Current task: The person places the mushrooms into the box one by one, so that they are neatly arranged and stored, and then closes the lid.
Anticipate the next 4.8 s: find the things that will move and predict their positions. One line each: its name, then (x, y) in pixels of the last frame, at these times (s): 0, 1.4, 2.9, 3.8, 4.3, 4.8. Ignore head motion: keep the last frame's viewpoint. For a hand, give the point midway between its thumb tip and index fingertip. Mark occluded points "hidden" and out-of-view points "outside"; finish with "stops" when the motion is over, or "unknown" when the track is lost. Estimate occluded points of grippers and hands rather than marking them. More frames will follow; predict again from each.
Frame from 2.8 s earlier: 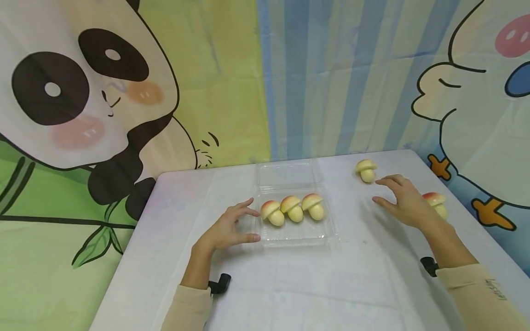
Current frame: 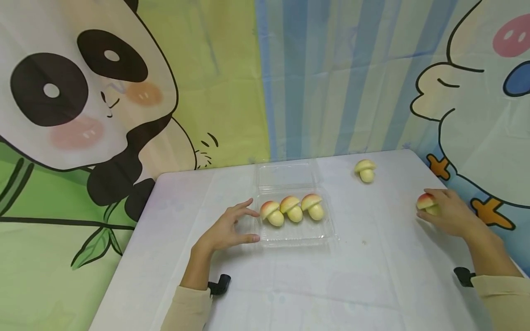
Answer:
red-capped toy mushroom: (429, 204) (405, 200) (361, 197) (332, 196) (314, 200) (299, 205)
right hand: (424, 203) (400, 196) (358, 193) (330, 194) (312, 198) (297, 203)

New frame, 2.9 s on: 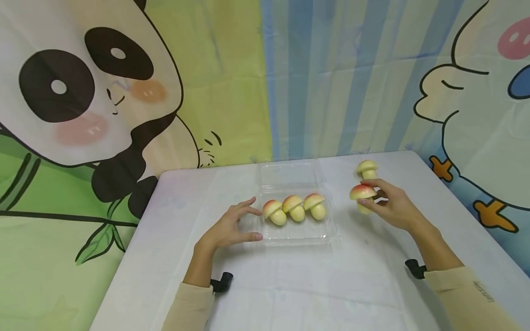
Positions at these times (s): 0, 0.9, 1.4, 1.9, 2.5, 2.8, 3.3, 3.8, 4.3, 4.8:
red-capped toy mushroom: (364, 197) (335, 196) (317, 199) (302, 204) (294, 216) (292, 222) (290, 225) stops
right hand: (361, 194) (332, 194) (315, 197) (300, 203) (289, 215) (287, 222) (286, 226) (286, 227) (291, 223) (300, 210)

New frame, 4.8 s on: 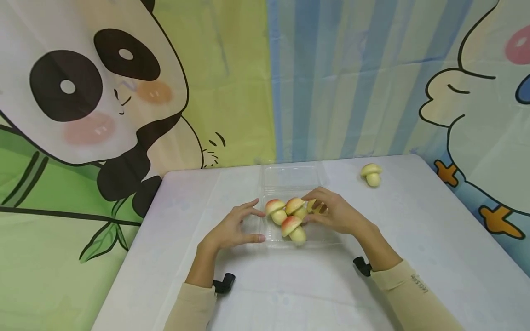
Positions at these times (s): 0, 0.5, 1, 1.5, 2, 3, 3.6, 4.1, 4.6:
yellow toy mushroom with red-tinged cap: (372, 175) (372, 175) (372, 175) (372, 175) (372, 175) (369, 182) (367, 188) (363, 187) (355, 191)
right hand: (303, 212) (316, 199) (334, 186) (345, 183) (355, 173) (364, 178) (363, 186) (360, 184) (351, 189)

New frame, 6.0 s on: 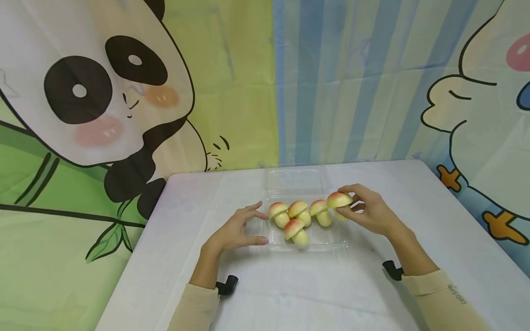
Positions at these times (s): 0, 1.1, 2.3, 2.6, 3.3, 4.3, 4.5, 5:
yellow toy mushroom with red-tinged cap: (340, 204) (320, 226) (318, 232) stops
right hand: (338, 204) (318, 225) (314, 232) (315, 225) (320, 205) (327, 181) stops

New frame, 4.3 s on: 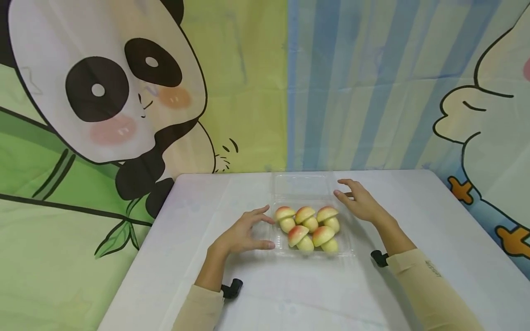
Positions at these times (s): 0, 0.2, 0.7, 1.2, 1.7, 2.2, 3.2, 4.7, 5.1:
clear plastic box's hinged lid: (304, 187) (304, 187) (304, 184) (307, 173) (309, 167) (310, 173) (310, 209) (311, 224) (310, 225)
right hand: (336, 187) (335, 187) (334, 186) (342, 176) (349, 175) (353, 184) (352, 207) (353, 251) (354, 251)

